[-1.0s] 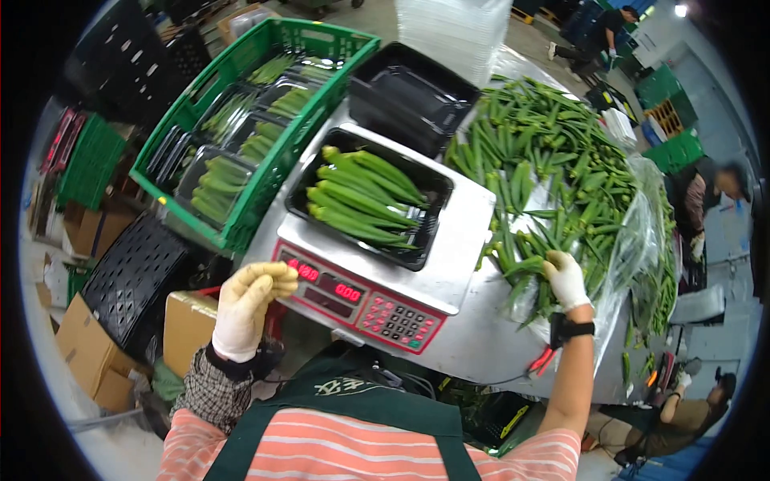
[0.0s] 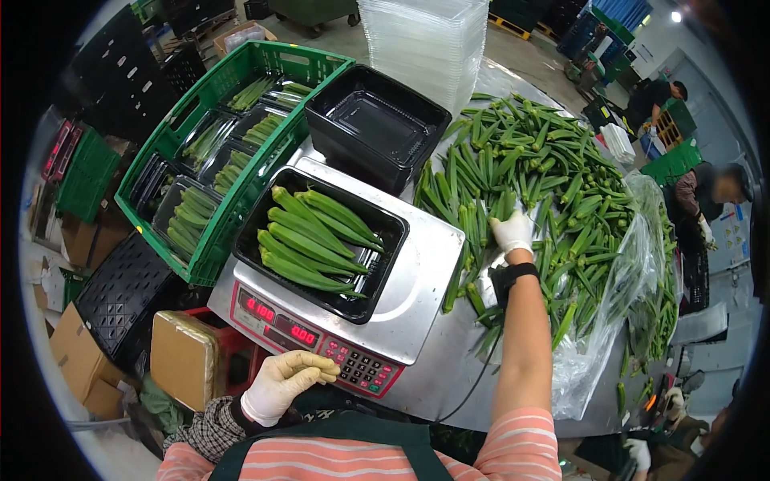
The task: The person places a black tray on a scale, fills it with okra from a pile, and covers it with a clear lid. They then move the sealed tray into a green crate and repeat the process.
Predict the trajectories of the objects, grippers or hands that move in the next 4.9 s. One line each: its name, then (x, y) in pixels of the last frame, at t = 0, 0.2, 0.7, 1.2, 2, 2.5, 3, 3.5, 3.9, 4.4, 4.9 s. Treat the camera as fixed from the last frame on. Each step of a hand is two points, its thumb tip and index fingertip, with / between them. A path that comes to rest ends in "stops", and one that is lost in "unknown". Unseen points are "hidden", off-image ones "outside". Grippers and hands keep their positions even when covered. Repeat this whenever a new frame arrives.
small bunch of green okra: (504, 207) (531, 218) (320, 236) (305, 239) stops
green okra pod: hidden hidden hidden (391, 215) (493, 315) hidden hidden hidden hidden hidden hidden
clear plastic lid: hidden hidden (416, 5) (416, 5) (416, 5) (416, 5) outside stops
left hand: (317, 372)/(330, 365) (312, 369)/(325, 361) (273, 352)/(290, 346) (184, 262)/(204, 256) (204, 268)/(208, 244) (274, 243)/(291, 235) (169, 229)/(173, 208) (183, 219)/(188, 200) unknown
right hand: (495, 220)/(514, 216) (529, 227)/(522, 224) (347, 266)/(339, 226) (366, 225)/(385, 203) (491, 307)/(493, 310) (487, 125)/(493, 120) (441, 18)/(447, 20) (437, 18)/(443, 24) (428, 15)/(440, 24) (423, 15)/(438, 25) (430, 13)/(441, 20)

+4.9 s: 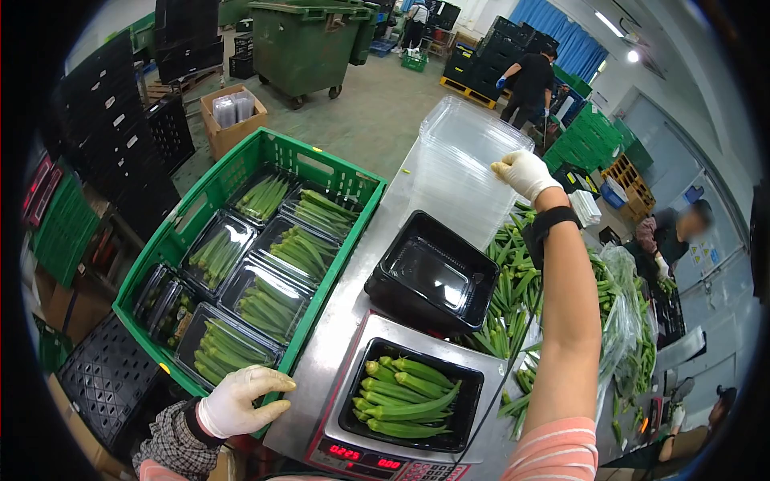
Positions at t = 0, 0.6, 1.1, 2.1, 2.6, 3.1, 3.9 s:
clear plastic lid: (475, 137) (477, 133) (504, 102) (430, 399) (413, 398) stops
left hand: (288, 408)/(290, 389) (276, 419)/(277, 402) (276, 435)/(277, 417) (361, 427)/(356, 397) (357, 422)/(343, 400) (356, 423)/(351, 393) (368, 341)/(375, 346)
right hand: (495, 167)/(501, 172) (487, 159)/(490, 158) (513, 131)/(528, 132) (471, 347)/(473, 350) (455, 349)/(461, 351) (447, 345)/(444, 353) (461, 336)/(448, 344)

